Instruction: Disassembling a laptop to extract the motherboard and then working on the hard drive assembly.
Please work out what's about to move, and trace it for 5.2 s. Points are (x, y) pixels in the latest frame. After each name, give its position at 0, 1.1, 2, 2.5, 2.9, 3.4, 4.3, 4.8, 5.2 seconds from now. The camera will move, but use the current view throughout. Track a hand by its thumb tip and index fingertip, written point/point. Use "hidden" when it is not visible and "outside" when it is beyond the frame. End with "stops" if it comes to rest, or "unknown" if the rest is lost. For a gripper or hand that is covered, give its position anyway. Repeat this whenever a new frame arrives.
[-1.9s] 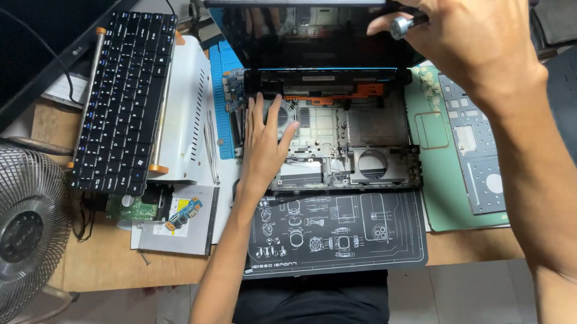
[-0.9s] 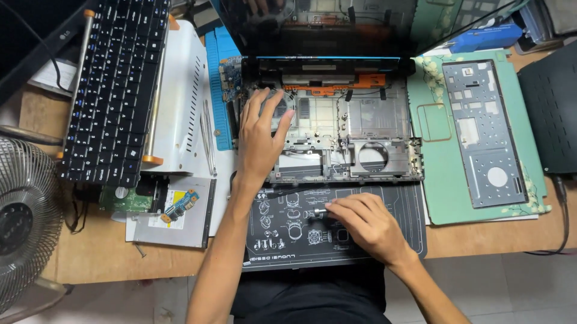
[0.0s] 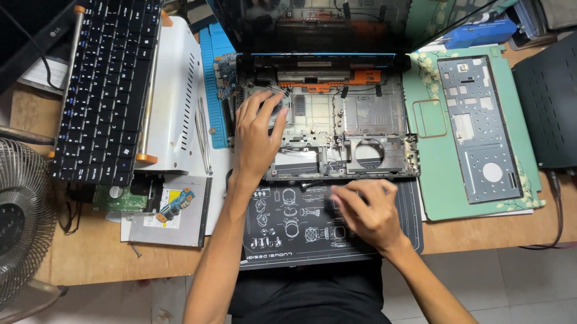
thin black antenna wire: (356, 90) (345, 99) (342, 99) (343, 97) (342, 96) (340, 93) (354, 100) (380, 86) (366, 91)
left hand: (286, 111)/(282, 97) (301, 122)/(302, 109) (325, 113)/(325, 108) (325, 116)/(328, 108) stops
right hand: (338, 195)/(335, 191) (348, 123)/(353, 121) (345, 117)/(350, 119) (347, 114)/(351, 117) (342, 114)/(345, 116) (336, 108)/(338, 107) (349, 104)/(356, 108) (385, 82)/(390, 85) (366, 100)/(360, 90)

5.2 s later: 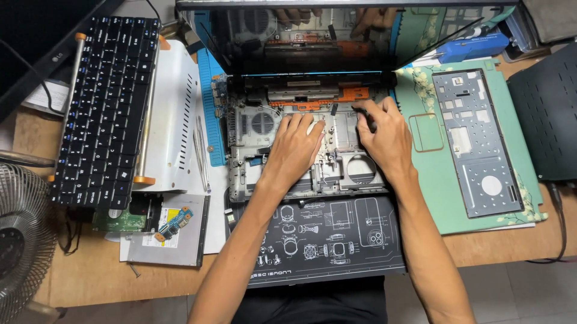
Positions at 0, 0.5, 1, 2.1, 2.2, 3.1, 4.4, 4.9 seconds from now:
thin black antenna wire: (361, 109) (377, 104) (359, 111) (391, 101) (391, 100) hidden (359, 114) (359, 114)
thin white antenna wire: (277, 114) (277, 114) (277, 114) (277, 114) (277, 114) (277, 114) (277, 114) (282, 137)
left hand: (322, 135)/(322, 125) (322, 135)/(322, 126) (321, 136)/(322, 126) (321, 136)/(323, 126) (321, 136)/(323, 126) (321, 134)/(322, 124) (257, 150)/(264, 147) (273, 153)/(265, 156)
right hand: (361, 117)/(356, 107) (382, 100)/(385, 101) (362, 112)/(357, 109) (396, 101)/(398, 101) (394, 101)/(397, 104) (333, 123)/(333, 108) (325, 132)/(323, 127) (324, 133)/(322, 130)

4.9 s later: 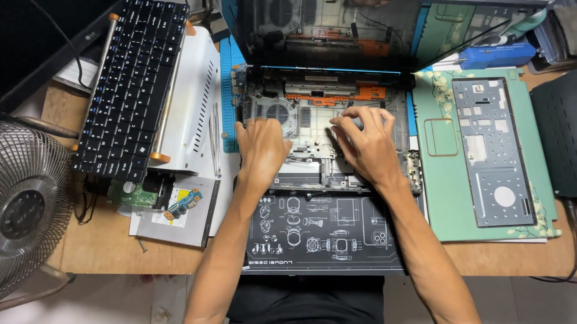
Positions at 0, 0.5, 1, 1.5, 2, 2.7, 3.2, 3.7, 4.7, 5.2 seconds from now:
thin white antenna wire: (296, 126) (295, 124) (286, 121) (274, 109) (273, 114) (273, 118) (266, 103) (270, 134) (266, 143) (267, 160)
left hand: (284, 145)/(277, 147) (283, 131)/(278, 125) (280, 108)/(282, 101) (263, 103)/(258, 98) (269, 122)/(268, 105) (274, 144)/(271, 145) (263, 117)/(265, 121) (277, 130)/(274, 126) (273, 133)/(275, 135) (278, 132)/(272, 138)
right hand: (337, 128)/(335, 124) (332, 132)/(330, 129) (332, 132)/(330, 129) (333, 132)/(331, 128) (332, 132)/(329, 128) (332, 132)/(330, 128) (331, 132)/(330, 129) (331, 132)/(330, 129) (284, 135)/(285, 136) (287, 134)/(287, 135)

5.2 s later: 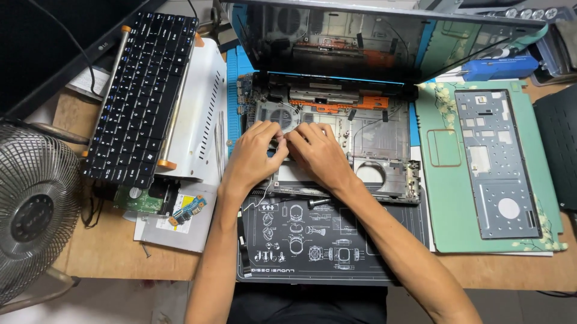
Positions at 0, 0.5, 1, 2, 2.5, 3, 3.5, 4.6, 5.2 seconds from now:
thin white antenna wire: (273, 171) (277, 166) (293, 162) (306, 161) (305, 161) (307, 162) (306, 159) (311, 153) (315, 150)
right hand: (292, 143)/(292, 144) (289, 147)/(293, 145) (293, 148)/(292, 144) (297, 145)/(294, 143) (292, 142)/(293, 140) (297, 140)/(298, 140) (296, 137)/(298, 138) (297, 136)/(301, 134) (299, 135)/(304, 132)

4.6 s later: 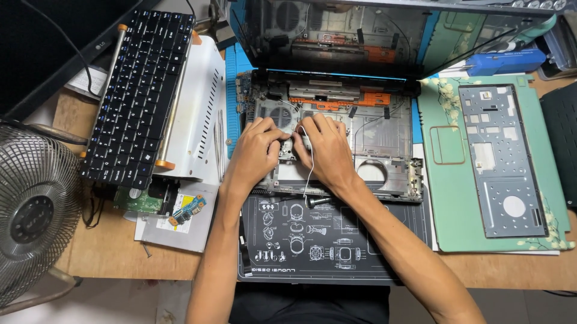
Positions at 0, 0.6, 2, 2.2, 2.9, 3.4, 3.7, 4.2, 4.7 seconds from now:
thin white antenna wire: (311, 151) (315, 149) (328, 114) (328, 113) (328, 113) (323, 112) (322, 113) (310, 116) (288, 153)
left hand: (272, 140)/(286, 143) (272, 141)/(286, 143) (272, 141)/(286, 143) (272, 141)/(286, 143) (272, 141)/(287, 143) (287, 125)/(293, 122) (295, 114)/(298, 111) stops
right hand: (296, 135)/(300, 133) (299, 133)/(303, 130) (306, 128)/(310, 129) (305, 127)/(308, 129) (307, 124)/(309, 126) (307, 122)/(309, 124) (308, 122)/(310, 122) (306, 123)/(307, 122) (297, 140)/(286, 134)

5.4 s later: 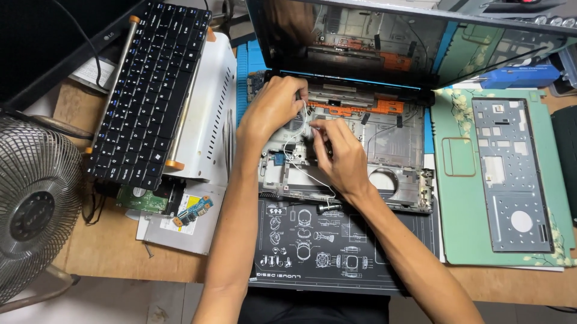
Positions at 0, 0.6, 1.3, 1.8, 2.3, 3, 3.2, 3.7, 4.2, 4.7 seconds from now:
thin white antenna wire: (288, 153) (264, 140) (268, 142) (272, 140) (252, 143) (264, 133) (261, 132) (274, 136) (286, 139) (286, 139)
left hand: (302, 105)/(302, 107) (292, 93)/(293, 97) (290, 91)/(288, 97) (285, 85)/(288, 88) (288, 97)/(287, 96) (286, 81)/(288, 84) (282, 79)/(285, 84) (273, 88)/(274, 100) (281, 92)/(286, 108) (278, 87)/(291, 87)

